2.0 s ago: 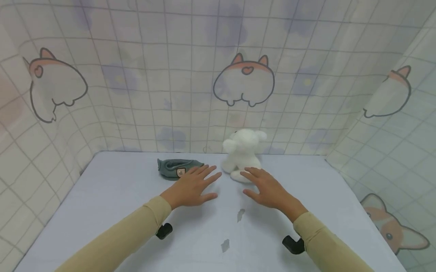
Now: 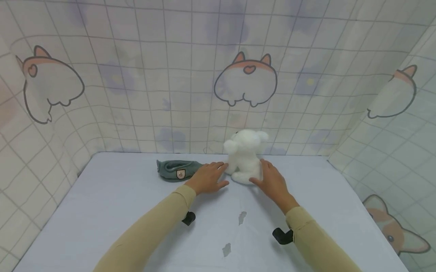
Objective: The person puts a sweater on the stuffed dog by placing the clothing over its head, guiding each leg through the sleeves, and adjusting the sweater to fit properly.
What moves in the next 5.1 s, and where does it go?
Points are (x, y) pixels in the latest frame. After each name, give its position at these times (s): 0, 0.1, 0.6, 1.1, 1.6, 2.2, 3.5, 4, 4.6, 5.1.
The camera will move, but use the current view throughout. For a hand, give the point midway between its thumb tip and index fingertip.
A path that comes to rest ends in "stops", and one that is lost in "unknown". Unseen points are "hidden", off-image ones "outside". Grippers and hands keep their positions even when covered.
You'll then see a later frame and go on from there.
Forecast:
white stuffed dog: (245, 156) (245, 156) (244, 156) (244, 157) (242, 161) (240, 170) (238, 161) (242, 163) (234, 161) (229, 169)
right hand: (254, 168) (253, 167) (249, 163) (249, 164) (250, 167) (244, 174) (240, 168) (244, 169) (236, 171) (234, 177)

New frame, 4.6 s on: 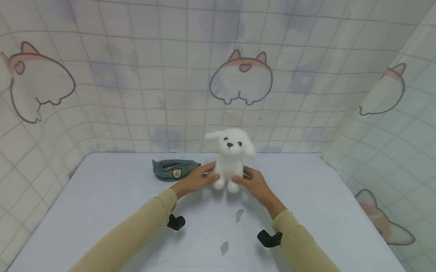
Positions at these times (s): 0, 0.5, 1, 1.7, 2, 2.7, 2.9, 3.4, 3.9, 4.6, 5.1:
white stuffed dog: (230, 159) (226, 168) (225, 172) (225, 176) stops
green toy sweater with badge: (175, 169) (175, 169) (175, 169) (175, 169) (175, 169) (177, 167) (177, 168) (188, 159) (192, 145) (219, 144) (229, 150)
left hand: (220, 166) (217, 172) (217, 176) (209, 174) (198, 170) (186, 170) (186, 168) (189, 156) (193, 143) (220, 143) (227, 148)
right hand: (233, 170) (230, 175) (230, 180) (238, 180) (240, 181) (242, 177) (240, 173) (237, 167) (233, 159) (229, 153) (233, 148)

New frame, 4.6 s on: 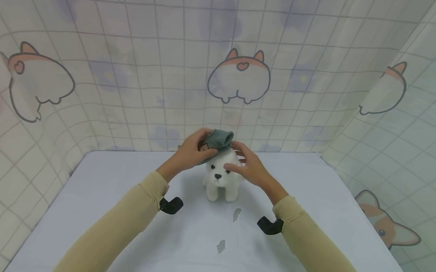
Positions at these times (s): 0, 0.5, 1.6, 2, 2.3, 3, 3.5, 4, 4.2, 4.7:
green toy sweater with badge: (214, 143) (224, 149) (215, 149) (225, 154) (226, 158) (222, 166) (221, 171) (220, 173) (221, 175) (221, 184)
left hand: (217, 142) (224, 147) (202, 140) (215, 144) (219, 147) (219, 156) (219, 160) (219, 159) (218, 160) (215, 164)
right hand: (226, 152) (230, 148) (233, 142) (243, 145) (236, 148) (230, 155) (229, 160) (226, 159) (228, 160) (230, 168)

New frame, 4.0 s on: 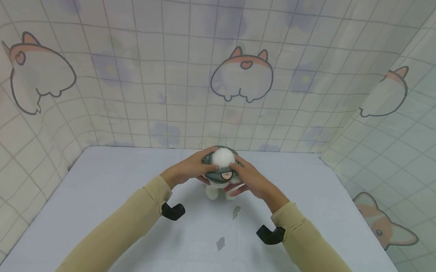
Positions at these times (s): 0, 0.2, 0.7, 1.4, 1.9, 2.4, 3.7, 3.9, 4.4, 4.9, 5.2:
white stuffed dog: (223, 173) (223, 172) (223, 172) (225, 172) (225, 172) (226, 173) (225, 174) (226, 174) (223, 173) (219, 183) (220, 185)
green toy sweater with badge: (222, 172) (222, 173) (222, 182) (225, 183) (224, 185) (222, 187) (222, 186) (221, 184) (213, 175) (212, 181) (214, 181)
left hand: (220, 157) (219, 158) (216, 162) (215, 160) (215, 165) (215, 169) (217, 181) (215, 179) (207, 168) stops
right hand: (227, 158) (229, 158) (231, 166) (234, 166) (234, 169) (234, 174) (226, 153) (230, 152) (241, 163) (237, 183) (239, 185)

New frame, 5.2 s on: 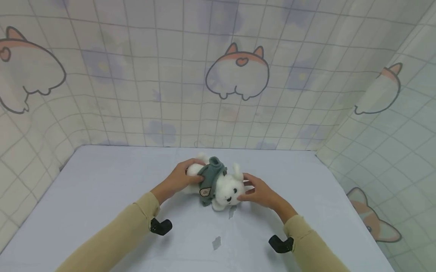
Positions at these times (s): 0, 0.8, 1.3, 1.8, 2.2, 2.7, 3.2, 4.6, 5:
left hand: (205, 169) (204, 166) (203, 166) (203, 166) (196, 165) (199, 166) (200, 166) (201, 171) (198, 174)
right hand: (236, 183) (221, 154) (213, 156) (215, 164) (216, 168) (213, 169) (209, 167) (208, 167) (208, 163)

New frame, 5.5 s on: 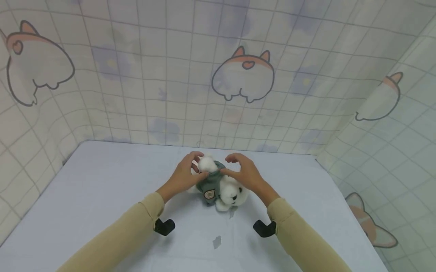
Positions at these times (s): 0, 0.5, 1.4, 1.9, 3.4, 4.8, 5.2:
white stuffed dog: (218, 184) (219, 184) (218, 185) (220, 178) stops
green toy sweater with badge: (211, 184) (212, 182) (212, 182) (212, 179) (223, 190) (227, 189) (226, 190)
left hand: (206, 163) (212, 162) (210, 164) (206, 161) (204, 181) (224, 165) (223, 165)
right hand: (223, 164) (239, 164) (236, 185) (237, 175) (224, 159) (230, 184) (227, 192)

